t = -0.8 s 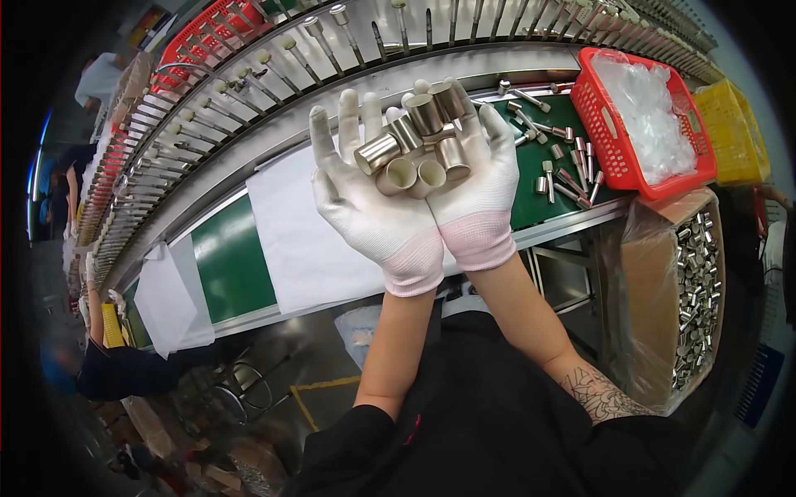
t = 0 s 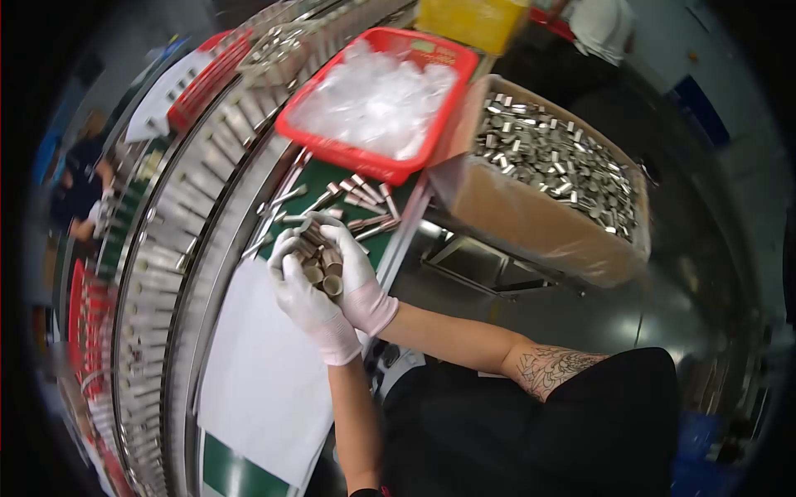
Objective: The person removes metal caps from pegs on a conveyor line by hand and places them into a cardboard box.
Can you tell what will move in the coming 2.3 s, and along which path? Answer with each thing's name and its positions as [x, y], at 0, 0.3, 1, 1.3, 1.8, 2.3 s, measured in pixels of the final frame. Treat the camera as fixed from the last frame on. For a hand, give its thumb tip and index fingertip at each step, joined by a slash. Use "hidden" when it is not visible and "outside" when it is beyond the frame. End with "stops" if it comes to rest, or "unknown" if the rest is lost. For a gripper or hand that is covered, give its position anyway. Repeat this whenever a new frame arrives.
bunch of silver metal caps: [318, 258] [522, 147] hidden hidden hidden hidden
left hand: [292, 253]/[303, 236] [485, 145]/[468, 123] [301, 431]/[311, 407] [316, 412]/[334, 393] [295, 429]/[306, 410] [281, 433]/[295, 432]
right hand: [330, 224]/[316, 215] [550, 132]/[534, 125] [489, 115]/[500, 104] [531, 127]/[541, 113] [473, 90]/[485, 76] [228, 316]/[225, 306]

